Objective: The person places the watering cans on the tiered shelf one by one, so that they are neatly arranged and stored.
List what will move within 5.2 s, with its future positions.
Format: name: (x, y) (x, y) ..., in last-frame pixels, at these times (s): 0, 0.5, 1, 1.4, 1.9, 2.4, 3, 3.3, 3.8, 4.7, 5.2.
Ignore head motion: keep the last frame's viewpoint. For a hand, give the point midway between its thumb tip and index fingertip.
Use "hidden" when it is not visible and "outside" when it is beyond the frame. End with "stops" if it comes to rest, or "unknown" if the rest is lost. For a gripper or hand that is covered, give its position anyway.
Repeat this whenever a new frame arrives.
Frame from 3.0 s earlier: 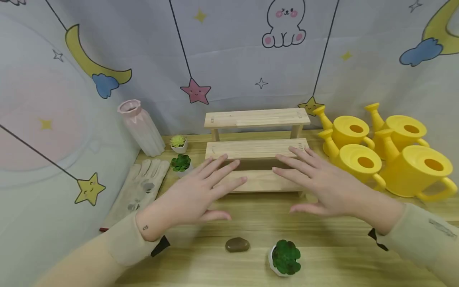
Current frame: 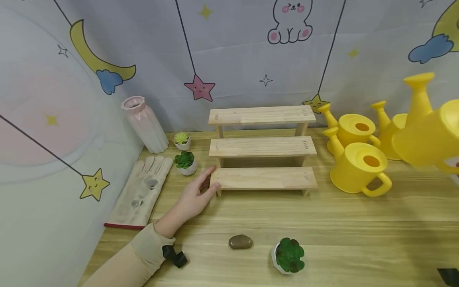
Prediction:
yellow watering can: hidden (349, 97) (275, 94) (246, 95) (234, 96) stops

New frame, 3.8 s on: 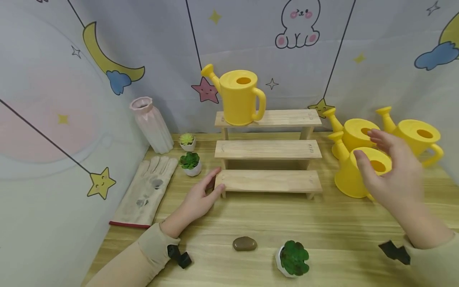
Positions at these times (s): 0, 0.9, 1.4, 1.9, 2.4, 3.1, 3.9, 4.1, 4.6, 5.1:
yellow watering can: (360, 172) (360, 172) (360, 172) (368, 174) (378, 156) (343, 99) (308, 95) (306, 95) stops
right hand: (358, 142) (386, 177) (380, 187) (382, 190) (392, 175) (358, 118) (325, 102) (324, 100) (320, 100) (324, 102)

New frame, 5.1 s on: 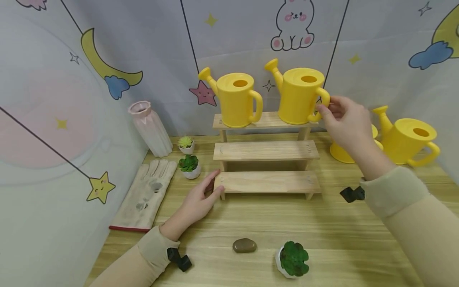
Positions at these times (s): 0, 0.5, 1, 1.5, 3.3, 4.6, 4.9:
yellow watering can: (408, 141) (408, 141) (408, 141) (408, 141) hidden (234, 140) (232, 140)
right hand: (320, 103) (381, 115) (433, 136) (433, 147) unknown

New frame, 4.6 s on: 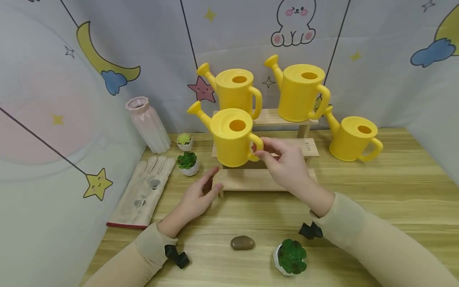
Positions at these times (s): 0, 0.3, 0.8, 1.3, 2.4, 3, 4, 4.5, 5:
yellow watering can: (354, 139) (354, 139) (354, 139) (354, 139) (354, 139) (354, 139) (354, 139) (358, 133) (387, 102)
right hand: (254, 148) (250, 148) (249, 147) (248, 148) (363, 132) (378, 139) (371, 146) (372, 144) (398, 124)

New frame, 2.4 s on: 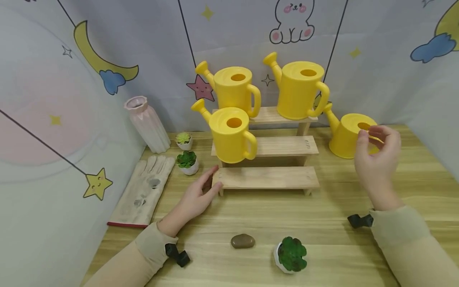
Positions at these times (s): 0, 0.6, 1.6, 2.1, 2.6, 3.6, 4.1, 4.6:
yellow watering can: (351, 136) (351, 136) (353, 136) (358, 130) (386, 98) (332, 110) (311, 125) (304, 131)
right hand: (363, 129) (378, 136) (371, 143) (371, 142) (398, 121) (353, 136) (329, 143) (322, 146)

